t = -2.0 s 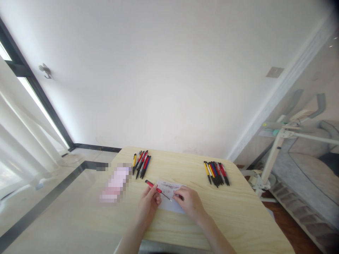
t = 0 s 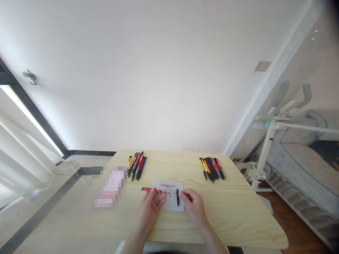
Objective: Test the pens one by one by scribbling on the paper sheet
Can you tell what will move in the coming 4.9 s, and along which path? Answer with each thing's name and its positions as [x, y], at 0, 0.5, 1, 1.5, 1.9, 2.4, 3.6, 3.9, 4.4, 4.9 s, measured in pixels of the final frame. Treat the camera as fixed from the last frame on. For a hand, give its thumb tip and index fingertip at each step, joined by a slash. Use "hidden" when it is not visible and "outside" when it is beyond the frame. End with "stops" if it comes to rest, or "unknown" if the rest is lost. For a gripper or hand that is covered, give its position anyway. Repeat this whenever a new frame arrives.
right hand: [181, 193]/[180, 198] [180, 193]/[179, 198] [180, 193]/[179, 197] [181, 193]/[180, 198] [181, 193]/[180, 197] [181, 193]/[180, 198] [186, 190]/[183, 193] [183, 190]/[180, 190] stops

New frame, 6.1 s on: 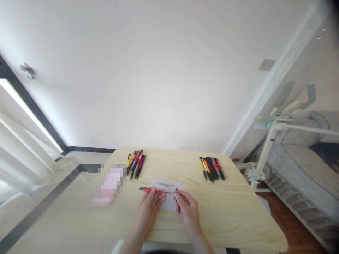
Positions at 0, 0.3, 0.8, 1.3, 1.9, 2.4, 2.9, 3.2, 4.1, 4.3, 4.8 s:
right hand: [177, 194]/[174, 193] [176, 195]/[174, 193] [175, 196]/[173, 194] [174, 196]/[172, 194] [174, 197]/[172, 195] [174, 197]/[172, 196] [173, 198]/[171, 198] [173, 198]/[170, 199] [171, 200]/[169, 199] stops

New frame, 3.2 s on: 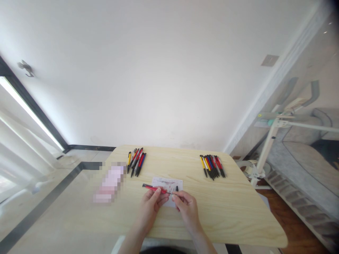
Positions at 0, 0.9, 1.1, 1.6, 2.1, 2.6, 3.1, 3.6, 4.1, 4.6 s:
right hand: [173, 196]/[171, 196] [172, 197]/[169, 196] [171, 197]/[169, 197] [171, 197]/[169, 196] [173, 196]/[173, 198] [187, 192]/[186, 201] [182, 190]/[176, 189] [180, 196]/[178, 199] [177, 200]/[178, 204] [175, 199]/[177, 201]

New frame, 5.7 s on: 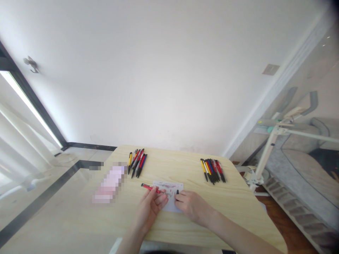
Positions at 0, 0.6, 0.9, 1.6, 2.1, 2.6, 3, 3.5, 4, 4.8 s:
black pen grip section: [177, 195] [178, 196] [179, 197] [180, 204] [184, 200] [195, 200] [192, 203] [189, 205] [187, 209] [185, 209]
right hand: [178, 207]/[180, 209] [178, 209]/[180, 211] [179, 209]/[180, 211] [180, 210]/[181, 211] [185, 201]/[183, 202] [194, 201]/[191, 201] [191, 205]/[189, 203] [192, 207]/[192, 205] [191, 212]/[191, 211] [189, 214]/[189, 212]

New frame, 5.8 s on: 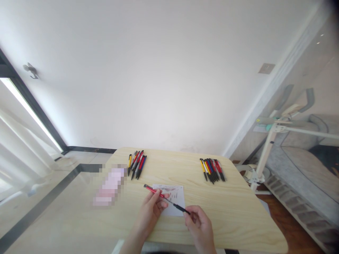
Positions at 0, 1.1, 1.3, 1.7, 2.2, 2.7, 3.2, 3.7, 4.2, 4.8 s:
black pen grip section: [181, 209] [179, 207] [179, 206] [179, 206] [179, 205] [178, 204] stops
left hand: [161, 192]/[162, 192] [162, 192]/[163, 193] [162, 193]/[163, 193] [162, 192]/[163, 193] [162, 193]/[163, 194] [162, 193]/[164, 195] [164, 195]/[166, 196] [166, 197]/[166, 196] stops
right hand: [186, 213]/[186, 212] [182, 212]/[182, 208] [183, 211]/[181, 208] [183, 211]/[182, 207] [183, 209]/[182, 207] [182, 209]/[181, 206] stops

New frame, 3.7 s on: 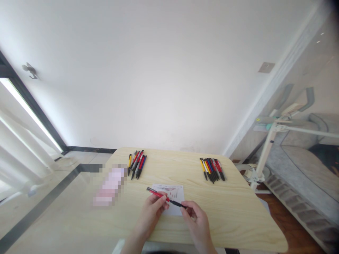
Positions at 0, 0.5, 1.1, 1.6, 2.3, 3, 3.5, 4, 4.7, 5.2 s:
right hand: [182, 208]/[181, 205] [182, 208]/[180, 206] [182, 207]/[180, 205] [181, 206]/[178, 204] [180, 205]/[177, 204] [179, 206]/[176, 204] [179, 204]/[175, 206] [179, 203]/[176, 208] [179, 203]/[177, 212] [180, 205]/[176, 204]

